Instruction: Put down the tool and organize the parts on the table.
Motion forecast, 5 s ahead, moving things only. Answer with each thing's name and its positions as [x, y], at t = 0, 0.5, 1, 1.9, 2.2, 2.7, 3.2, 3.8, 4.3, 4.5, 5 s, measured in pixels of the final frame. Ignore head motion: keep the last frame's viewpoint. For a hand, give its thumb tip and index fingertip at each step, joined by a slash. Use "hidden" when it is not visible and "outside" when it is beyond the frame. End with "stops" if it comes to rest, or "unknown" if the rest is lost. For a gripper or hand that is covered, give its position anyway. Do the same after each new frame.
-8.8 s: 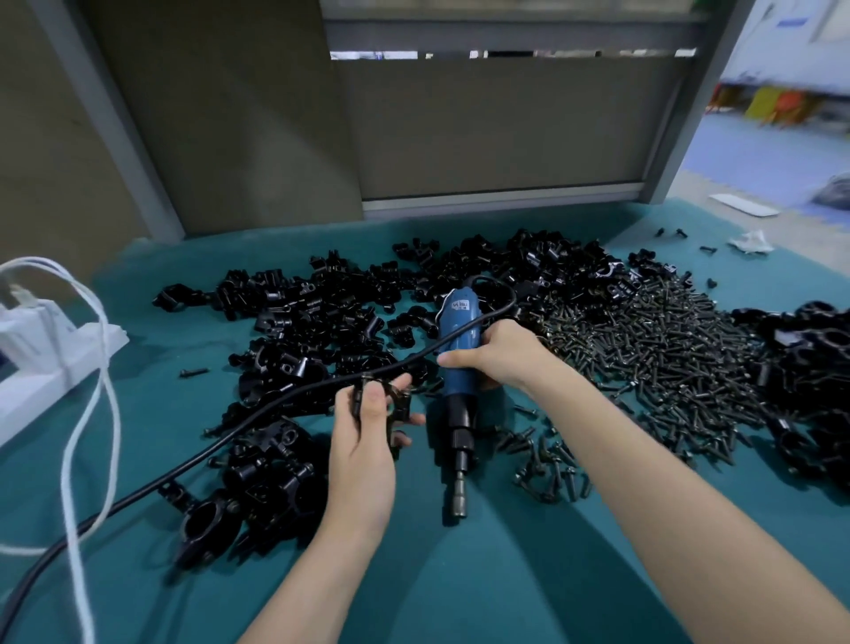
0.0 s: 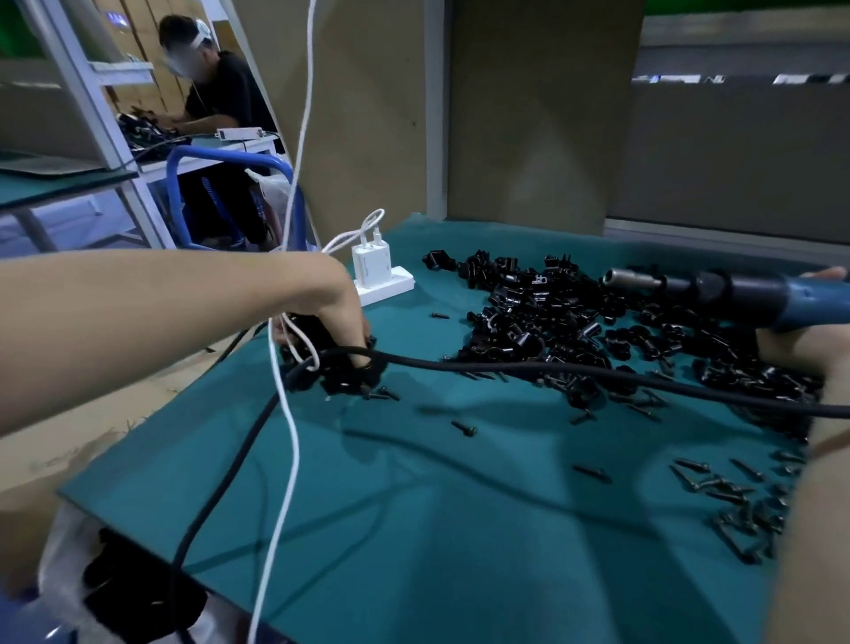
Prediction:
blue electric screwdriver: hidden hidden [761, 399] [664, 427] stops
black clamp body: hidden hidden [538, 333] [579, 370] [576, 367] [594, 368] [619, 383] [622, 388] [625, 398] [624, 389] [515, 359]
black clamp half: hidden hidden hidden hidden [619, 375] [639, 359] [653, 377] [653, 383] [660, 386] [682, 364] [658, 375]

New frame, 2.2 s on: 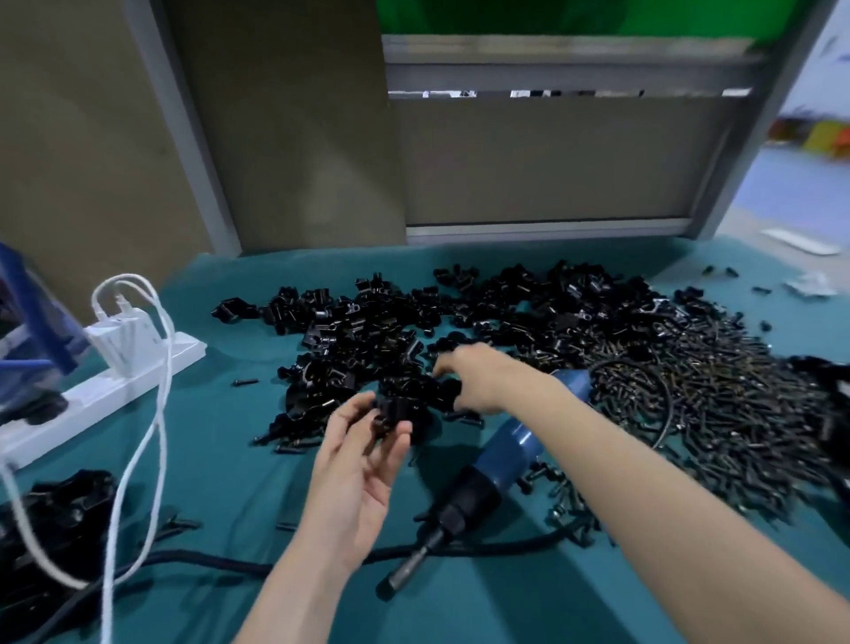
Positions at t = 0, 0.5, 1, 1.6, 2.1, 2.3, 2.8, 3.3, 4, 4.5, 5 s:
black clamp body: [396, 412] [411, 410] [433, 427] [438, 432] [441, 445] [440, 432] [331, 423] [326, 423] [272, 433] [274, 414] [280, 409]
black clamp half: [448, 390] [450, 386] [460, 414] [461, 424] [469, 420] [481, 392] [476, 386] hidden hidden hidden hidden
left hand: [373, 415]/[383, 396] [401, 417]/[404, 394] [444, 442]/[444, 401] [445, 449]/[457, 410] [438, 435]/[464, 430] [436, 437]/[459, 411] [325, 396]/[355, 387] [317, 397]/[348, 387] [258, 410]/[292, 399] [277, 407]/[280, 387] [283, 407]/[291, 391]
right hand: [460, 386]/[431, 366] [436, 403]/[437, 374] [453, 440]/[440, 392] [458, 457]/[441, 404] [468, 446]/[455, 400] [472, 422]/[486, 394] [470, 384]/[468, 387] [490, 326]/[473, 327] [417, 431]/[404, 414] [391, 426]/[402, 416] [343, 395]/[352, 405]

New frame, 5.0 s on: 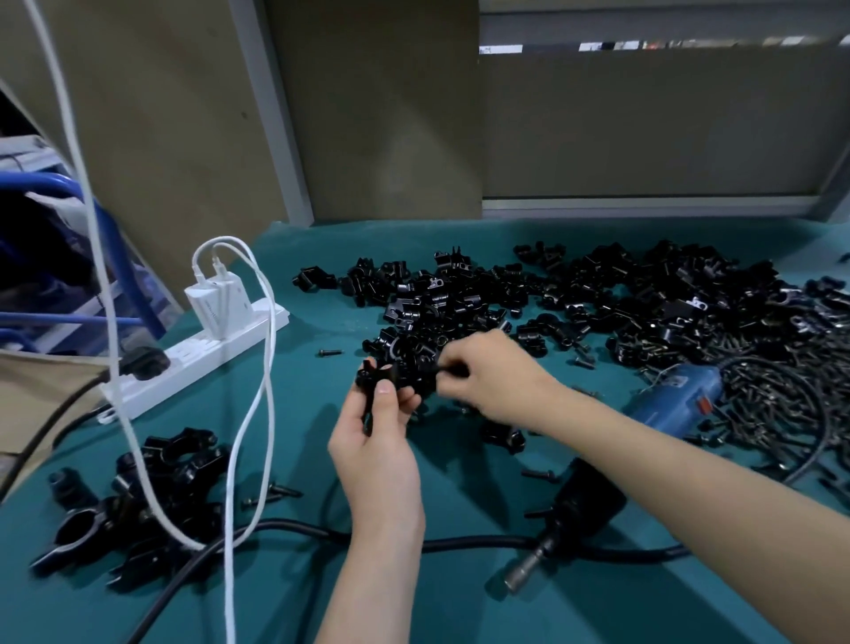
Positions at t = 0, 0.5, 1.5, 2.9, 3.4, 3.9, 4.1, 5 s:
black clamp body: [379, 385] [442, 388] [459, 400] [520, 409] [517, 414] [523, 420] [528, 420] [554, 445]
black clamp half: [453, 369] [464, 361] [477, 378] [524, 391] [522, 398] [528, 402] [533, 404] [567, 432]
dark metal screw: hidden hidden hidden hidden hidden [836, 436] [827, 432] [572, 420]
left hand: [380, 383]/[391, 367] [441, 395]/[468, 380] [459, 388]/[496, 383] [508, 398]/[535, 380] [503, 399]/[524, 390] [509, 394]/[533, 395] [514, 398]/[545, 400] [584, 445]/[592, 414]
right hand: [436, 375]/[445, 386] [472, 349]/[454, 371] [483, 372]/[478, 400] [532, 376]/[535, 375] [729, 350]/[728, 353] [845, 450]/[823, 449] [827, 441]/[822, 447] [578, 421]/[568, 419]

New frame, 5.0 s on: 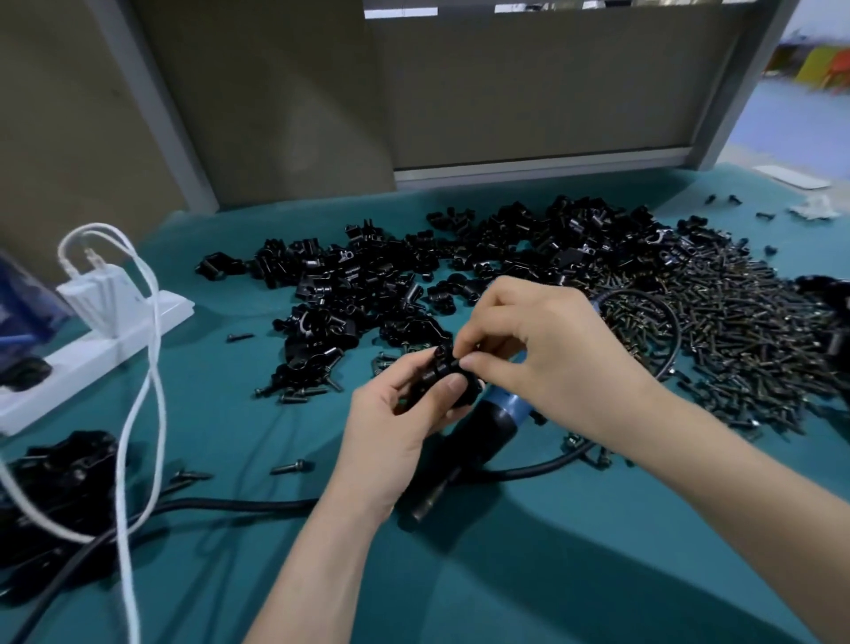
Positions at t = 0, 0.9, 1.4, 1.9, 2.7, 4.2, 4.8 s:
blue electric screwdriver: [502, 409] [502, 409] [519, 390] [569, 300] [567, 255] [600, 251] [600, 239]
black clamp body: [438, 382] [423, 380] [400, 370] [398, 373] [391, 376] [412, 395] [424, 407]
black clamp half: [449, 369] [417, 360] [402, 356] [400, 360] [394, 366] [415, 383] [425, 395]
dark metal screw: [456, 359] [420, 356] [388, 348] [386, 351] [405, 364] [419, 378] hidden
left hand: [463, 377]/[469, 349] [467, 371]/[462, 338] [414, 360]/[416, 351] [412, 362]/[414, 348] [426, 378]/[419, 369] [437, 391]/[438, 398] [447, 396]/[442, 410]
right hand: [460, 358]/[452, 358] [413, 347]/[446, 356] [529, 339]/[567, 375] [576, 225]/[573, 236] [618, 175]/[591, 197] [646, 194]/[608, 194] [661, 174]/[610, 170]

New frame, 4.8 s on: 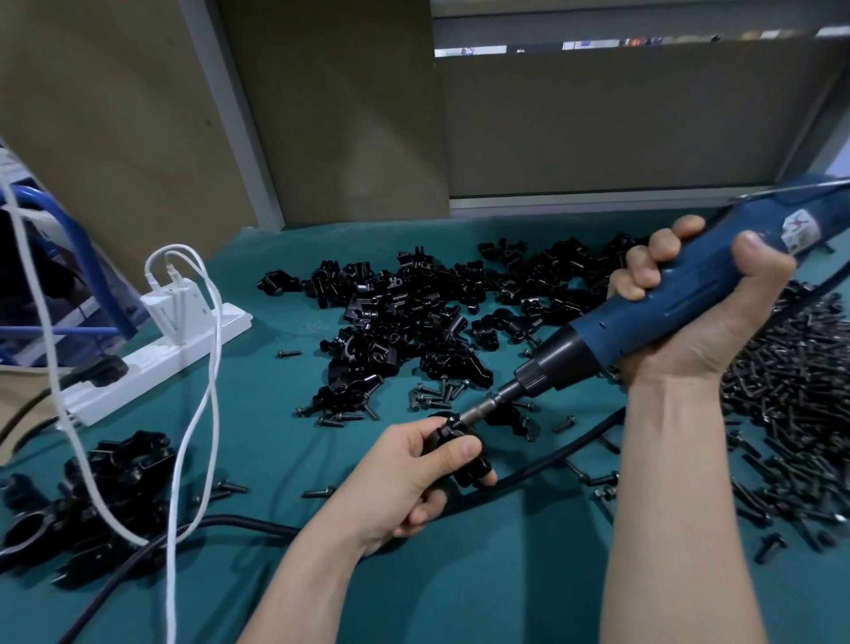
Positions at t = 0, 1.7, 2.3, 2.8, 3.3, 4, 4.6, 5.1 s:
blue electric screwdriver: [660, 303] [684, 310] [643, 308] [640, 315] [637, 321] [605, 366] [550, 421] [550, 421]
black clamp body: [457, 451] [469, 456] [452, 431] [445, 413] [431, 412] [414, 411] [423, 414] [463, 448]
black clamp half: [460, 440] [478, 450] [456, 421] [449, 402] [439, 405] [417, 400] [429, 404] hidden
left hand: [481, 446]/[476, 454] [526, 492]/[489, 472] [498, 447]/[445, 429] [485, 423]/[451, 375] [421, 411]/[436, 352] [420, 401]/[431, 390] [432, 417]/[425, 409] [466, 439]/[477, 439]
right hand: [735, 239]/[677, 228] outside [711, 221]/[680, 253] unknown

